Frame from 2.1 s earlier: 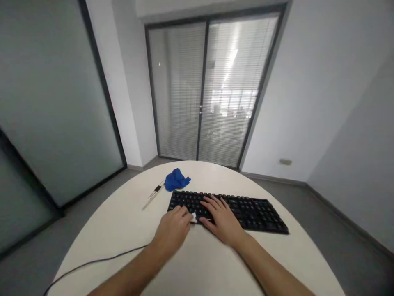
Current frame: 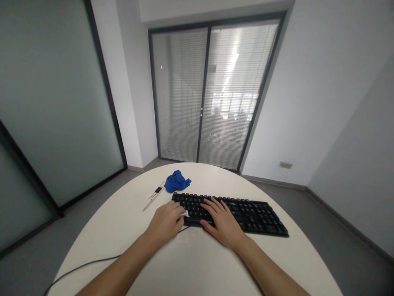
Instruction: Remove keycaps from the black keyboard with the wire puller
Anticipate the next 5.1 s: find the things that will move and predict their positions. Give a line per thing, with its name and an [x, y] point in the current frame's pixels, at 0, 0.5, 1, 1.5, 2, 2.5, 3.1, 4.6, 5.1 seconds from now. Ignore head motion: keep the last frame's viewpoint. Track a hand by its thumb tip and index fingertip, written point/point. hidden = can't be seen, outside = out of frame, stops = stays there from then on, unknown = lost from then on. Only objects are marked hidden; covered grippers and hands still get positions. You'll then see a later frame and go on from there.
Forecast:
small white wipe: [186, 214] [184, 211] [179, 208] [180, 208] [189, 211] [188, 216] [184, 211] [176, 206] [176, 202]
left hand: [181, 216]/[186, 216] [179, 216]/[183, 216] [175, 211]/[178, 211] [177, 212]/[181, 211] [183, 215]/[190, 214] [183, 219]/[188, 219] [179, 215]/[183, 215] [173, 208]/[176, 207] [173, 203]/[176, 202]

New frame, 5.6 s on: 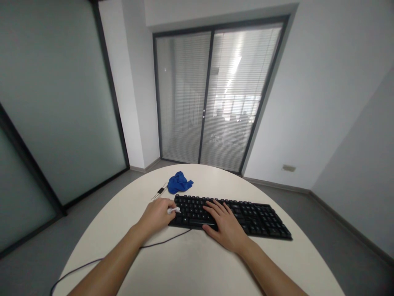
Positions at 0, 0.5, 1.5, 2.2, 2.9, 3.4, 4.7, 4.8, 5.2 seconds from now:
small white wipe: [175, 210] [177, 218] [183, 204] [182, 204] [180, 202] [178, 208] [179, 204] stops
left hand: [170, 213]/[175, 212] [172, 221]/[176, 222] [178, 205]/[183, 203] [175, 205]/[182, 203] [175, 204]/[180, 203] [173, 210]/[178, 210] [172, 205]/[179, 201] [172, 206]/[179, 203] [171, 202]/[178, 198]

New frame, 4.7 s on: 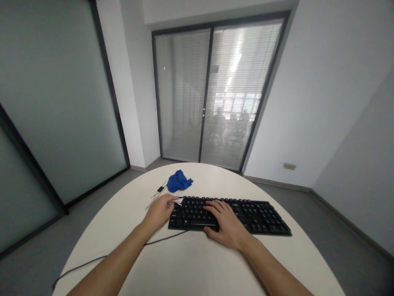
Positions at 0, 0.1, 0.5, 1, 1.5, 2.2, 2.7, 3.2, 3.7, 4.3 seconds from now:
small white wipe: [179, 201] [179, 202] [177, 200] [179, 201] [186, 205] [186, 209] [184, 200] [192, 205] [191, 207] [192, 211]
left hand: [173, 202]/[179, 199] [172, 204]/[179, 201] [172, 200]/[179, 196] [173, 201]/[179, 198] [179, 204]/[188, 202] [179, 210]/[186, 210] [178, 200]/[185, 197] [185, 204]/[192, 202] [184, 206]/[190, 205] [185, 210]/[192, 210]

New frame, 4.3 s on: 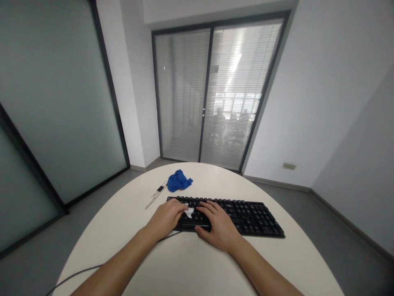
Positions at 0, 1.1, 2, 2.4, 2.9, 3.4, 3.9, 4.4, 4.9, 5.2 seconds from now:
small white wipe: [189, 212] [195, 215] [193, 210] [189, 215] [199, 216] [195, 212] [192, 210] [183, 198] [189, 198] [191, 198]
left hand: [182, 211]/[189, 210] [194, 211]/[192, 207] [183, 222]/[180, 196] [180, 212]/[181, 199] [179, 211]/[183, 200] [183, 215]/[181, 199] [179, 214]/[178, 198] unknown
right hand: [199, 228]/[197, 208] [200, 221]/[194, 211] [199, 216]/[189, 211] [195, 226]/[185, 224] [207, 224]/[201, 223] [201, 221]/[191, 216] [198, 215]/[188, 210] [184, 198]/[178, 195] [193, 197]/[188, 196] [196, 196]/[190, 193]

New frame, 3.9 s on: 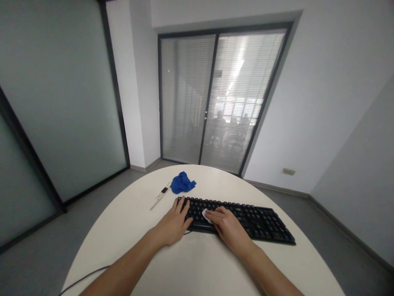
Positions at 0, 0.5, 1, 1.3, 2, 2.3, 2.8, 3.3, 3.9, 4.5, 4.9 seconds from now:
small white wipe: [206, 215] [195, 202] [200, 202] [202, 202] [208, 201] [199, 201] [194, 206] [200, 215] [201, 202] [196, 209] [204, 216]
right hand: [212, 220]/[201, 214] [196, 203]/[190, 199] [204, 202]/[199, 200] [208, 200]/[201, 197] [214, 201]/[207, 202] [204, 203]/[195, 197] [196, 208]/[189, 205] [203, 217]/[194, 217] [205, 202]/[199, 198] [201, 212]/[192, 209] [208, 221]/[200, 221]

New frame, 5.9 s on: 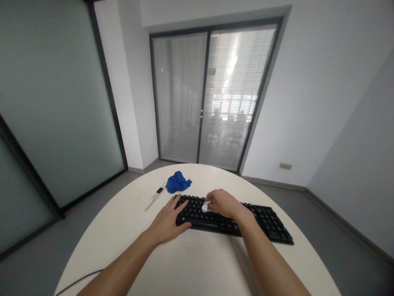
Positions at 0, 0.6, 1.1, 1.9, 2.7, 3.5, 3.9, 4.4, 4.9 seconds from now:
small white wipe: [205, 206] [202, 211] [200, 203] [201, 200] hidden [207, 195] [205, 196] [203, 202] [205, 220]
right hand: [212, 207]/[206, 204] [207, 214]/[201, 211] [204, 203]/[199, 201] [203, 198]/[197, 197] [224, 194]/[216, 191] [209, 191]/[208, 193] [207, 197]/[203, 194] [206, 204]/[200, 202] [213, 223]/[201, 223]

